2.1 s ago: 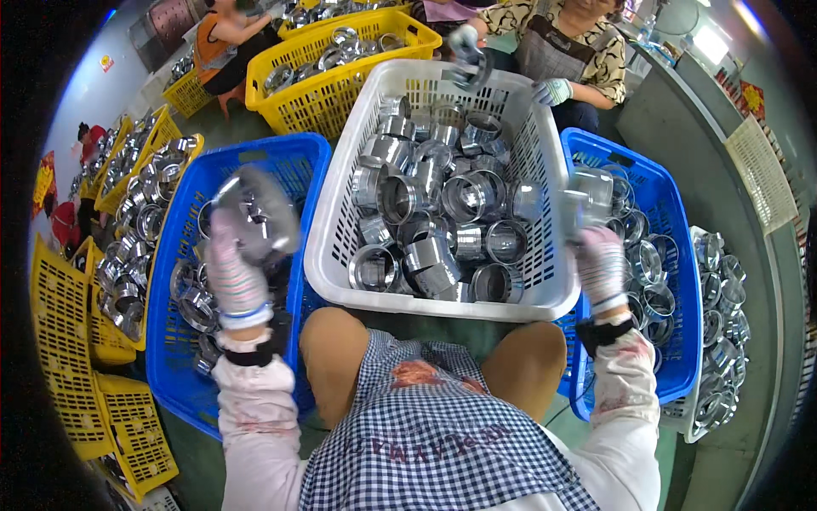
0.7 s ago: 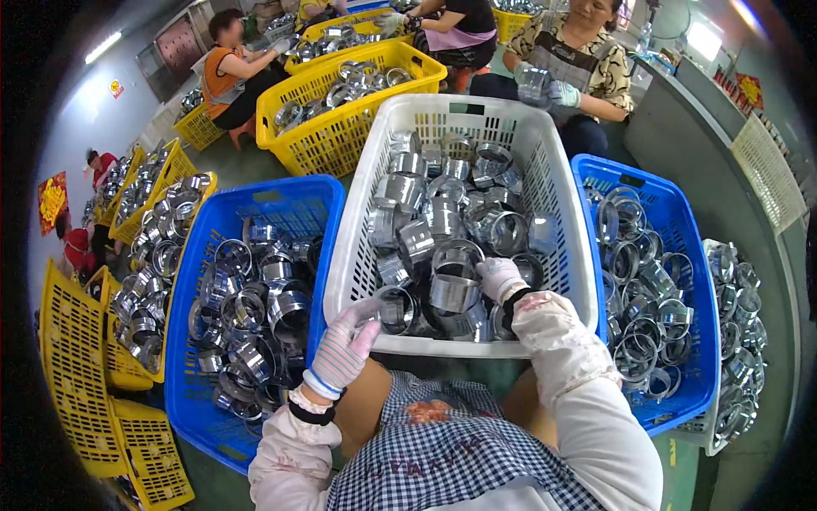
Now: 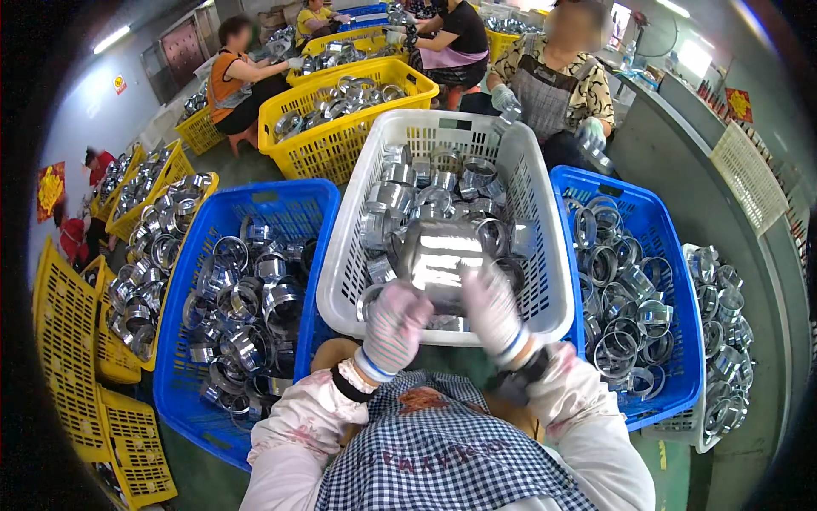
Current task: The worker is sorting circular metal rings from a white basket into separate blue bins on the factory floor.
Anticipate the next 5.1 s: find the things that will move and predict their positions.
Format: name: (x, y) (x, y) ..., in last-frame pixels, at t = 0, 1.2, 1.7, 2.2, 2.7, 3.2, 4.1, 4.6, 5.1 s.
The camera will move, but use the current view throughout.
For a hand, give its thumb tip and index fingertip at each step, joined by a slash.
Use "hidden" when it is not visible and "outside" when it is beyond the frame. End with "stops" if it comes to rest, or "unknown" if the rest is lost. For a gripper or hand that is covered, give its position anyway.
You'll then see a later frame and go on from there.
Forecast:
shiny metal ring: (428, 262) (242, 282) (242, 283) (242, 283) (242, 283) hidden hidden hidden hidden
shiny metal ring: (462, 262) (581, 236) hidden hidden hidden hidden hidden hidden hidden
shiny metal ring: hidden (437, 307) (425, 287) (390, 250) (398, 260) (276, 228) (258, 265) hidden hidden
shiny metal ring: hidden hidden (433, 277) (425, 248) (436, 265) (596, 248) hidden hidden hidden
shiny metal ring: hidden hidden hidden hidden hidden (423, 297) (431, 286) (449, 245) (445, 285)
shiny metal ring: hidden hidden hidden hidden hidden (424, 279) (432, 273) (481, 236) (470, 279)
left hand: (426, 295)/(420, 297) (252, 311)/(245, 311) (327, 305)/(318, 289) (388, 287)/(394, 286) (411, 303)/(412, 305) (246, 227)/(266, 229) (405, 314)/(406, 302) (439, 312)/(429, 307) (398, 303)/(389, 293)
right hand: (451, 275)/(440, 259) (564, 265)/(577, 244) (428, 300)/(430, 284) (425, 307)/(416, 285) (438, 314)/(421, 293) (581, 266)/(579, 265) (441, 305)/(442, 291) (485, 248)/(464, 245) (442, 283)/(434, 268)

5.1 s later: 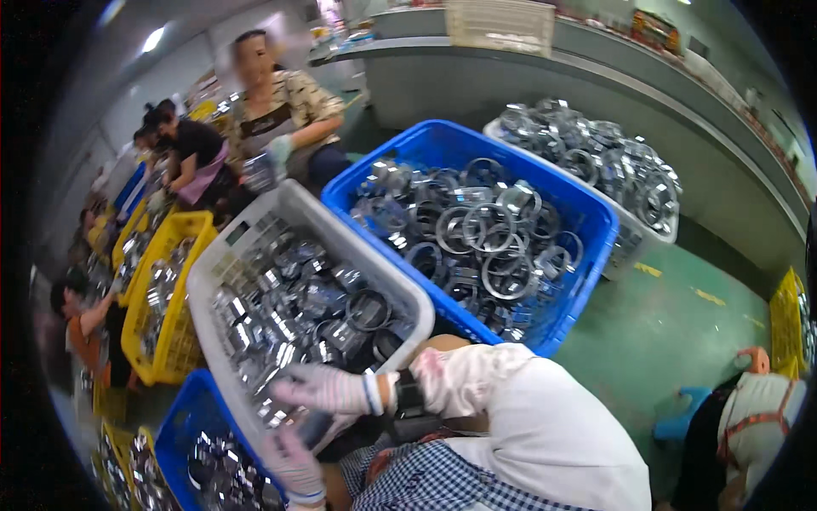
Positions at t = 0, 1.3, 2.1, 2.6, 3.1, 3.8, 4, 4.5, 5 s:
shiny metal ring: (274, 402) (200, 469) hidden hidden hidden hidden hidden hidden hidden
shiny metal ring: (286, 381) (300, 266) hidden hidden hidden hidden hidden hidden hidden
shiny metal ring: hidden (338, 320) (343, 311) (346, 307) (294, 364) (280, 348) (284, 370) (210, 458) hidden
shiny metal ring: hidden hidden hidden hidden hidden (285, 346) (291, 364) (450, 184) hidden
shiny metal ring: hidden hidden hidden hidden hidden hidden hidden (301, 380) (274, 363)
left hand: (284, 428)/(278, 424) (183, 487)/(181, 477) (274, 437)/(239, 437) (268, 430)/(231, 428) (339, 397)/(320, 399) (273, 390)/(279, 385) (298, 399)/(300, 398) (203, 452)/(200, 453) (273, 438)/(231, 430)
right hand: (278, 398)/(274, 387) (386, 253)/(381, 254) (360, 309)/(347, 296) (350, 297)/(336, 277) (297, 320)/(296, 342) (330, 403)/(314, 389) (317, 398)/(304, 381) (416, 197)/(442, 175) (290, 344)/(292, 315)

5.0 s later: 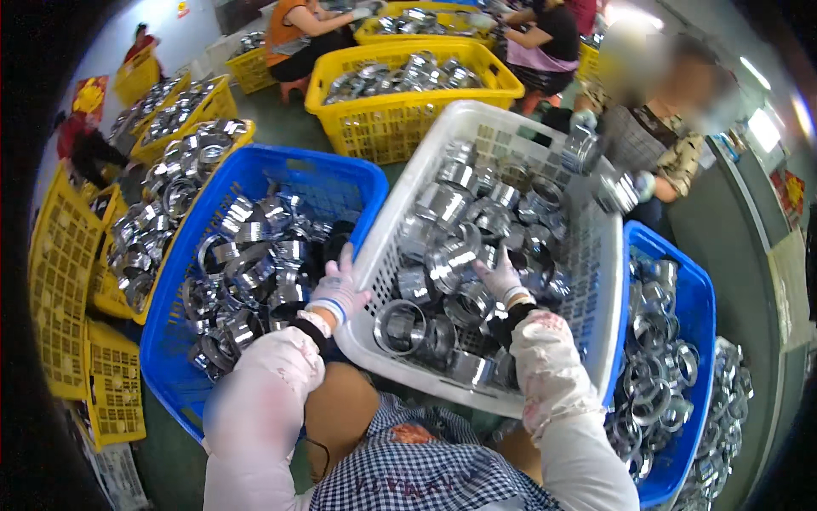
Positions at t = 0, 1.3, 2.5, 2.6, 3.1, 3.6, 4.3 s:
shiny metal ring: (453, 262) (525, 450) (273, 198) (282, 215) hidden hidden hidden
shiny metal ring: hidden (562, 367) (691, 368) (696, 384) hidden hidden hidden
shiny metal ring: hidden hidden (471, 320) (471, 320) (484, 307) (489, 342) (475, 487)
left hand: (365, 297)/(343, 243) (509, 361)/(510, 365) (230, 193)/(256, 194) (293, 223)/(290, 222) (364, 318)/(352, 266) (481, 374)/(464, 341) (506, 389)/(505, 375)
right hand: (476, 264)/(501, 248) (462, 415)/(471, 386) (683, 344)/(688, 352) (674, 335)/(688, 338) (511, 325)/(505, 316) (532, 344)/(532, 310) (511, 401)/(518, 373)

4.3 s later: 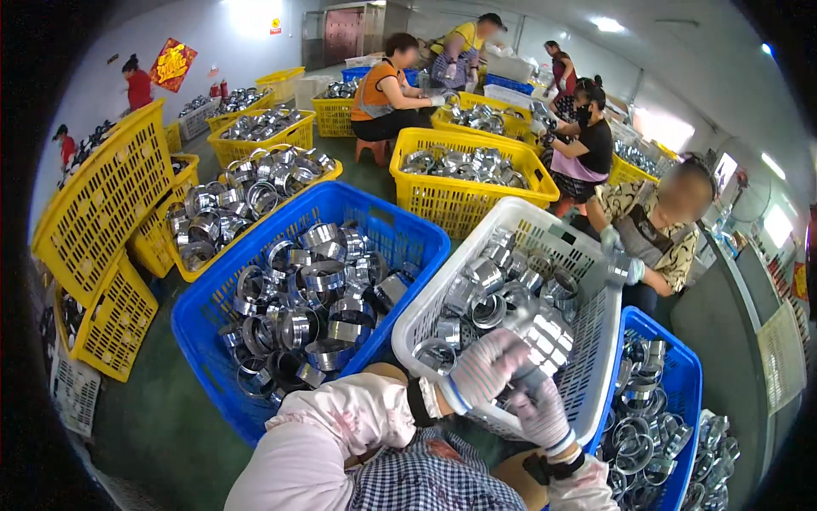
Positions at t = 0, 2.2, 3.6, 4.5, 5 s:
shiny metal ring: (536, 339) (236, 389) hidden hidden hidden
shiny metal ring: hidden hidden (548, 347) (531, 355) (430, 264)
shiny metal ring: hidden hidden (553, 360) (543, 370) (616, 399)
left hand: (530, 363)/(528, 361) (237, 349)/(236, 340) (543, 362)/(533, 352) (511, 358)/(506, 365) (401, 246)/(411, 262)
right hand: (525, 396)/(533, 375) (586, 413)/(604, 413) (576, 381)/(584, 379) (537, 389)/(522, 373) (580, 425)/(587, 415)

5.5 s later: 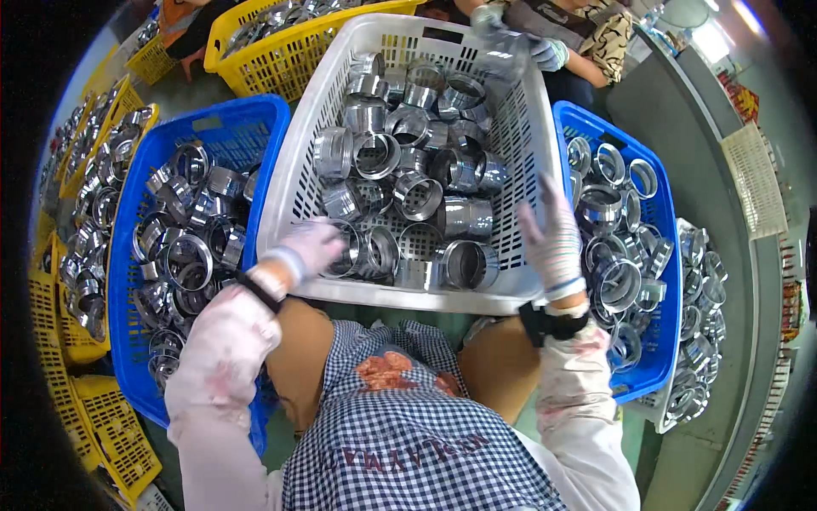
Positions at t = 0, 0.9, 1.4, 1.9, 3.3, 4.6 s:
shiny metal ring: hidden (408, 189) (425, 196) (408, 185) (282, 164) hidden
shiny metal ring: hidden (426, 187) (454, 214) (440, 193) (367, 211) hidden
left hand: (337, 244)/(334, 237) (396, 190)/(382, 159) (405, 214)/(395, 227) (428, 234)/(415, 240) (241, 140)/(254, 175) (424, 192)/(414, 188)
right hand: (525, 205)/(543, 175) (431, 198)/(429, 194) (464, 188)/(437, 186) (467, 175)/(432, 173) (372, 259)/(375, 248) (497, 166)/(489, 167)

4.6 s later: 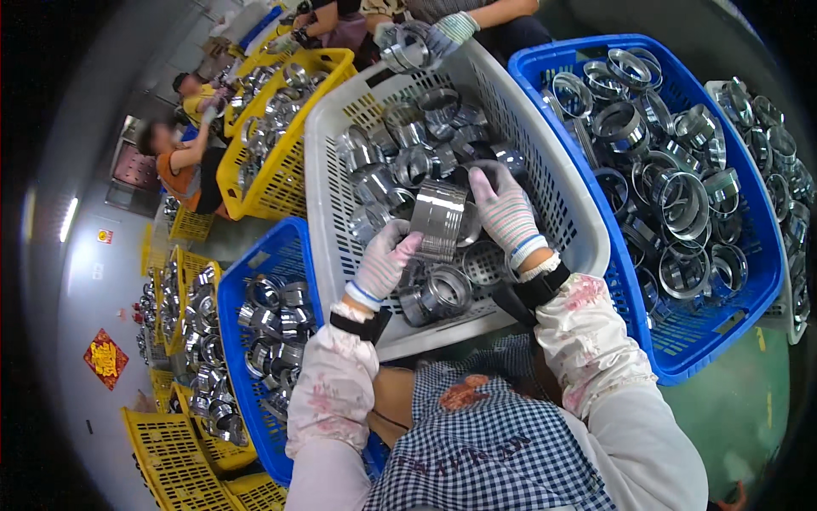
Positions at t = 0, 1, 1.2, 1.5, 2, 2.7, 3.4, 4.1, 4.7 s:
shiny metal ring: (438, 220) (404, 233) (397, 233) (381, 248) (300, 289) (230, 329) hidden hidden hidden
shiny metal ring: (483, 187) (427, 236) (421, 222) (406, 244) (555, 102) hidden hidden hidden hidden
shiny metal ring: hidden hidden hidden hidden hidden (428, 236) (441, 226) (362, 242) (370, 304)
shiny metal ring: hidden hidden hidden hidden hidden hidden hidden (391, 227) (398, 297)
left hand: (421, 237)/(418, 235) (377, 244)/(387, 247) (361, 236)/(374, 232) (361, 242)/(370, 240) (490, 214)/(481, 149) (273, 321)/(249, 311) (352, 329)/(312, 296) (398, 301)/(358, 289) (381, 329)/(382, 329)
right hand: (470, 173)/(472, 174) (400, 264)/(395, 253) (399, 282)/(395, 258) (406, 272)/(405, 257) (423, 302)/(416, 282) (444, 189)/(436, 168) (431, 217)/(436, 213) (398, 233)/(391, 218) (413, 297)/(410, 292)

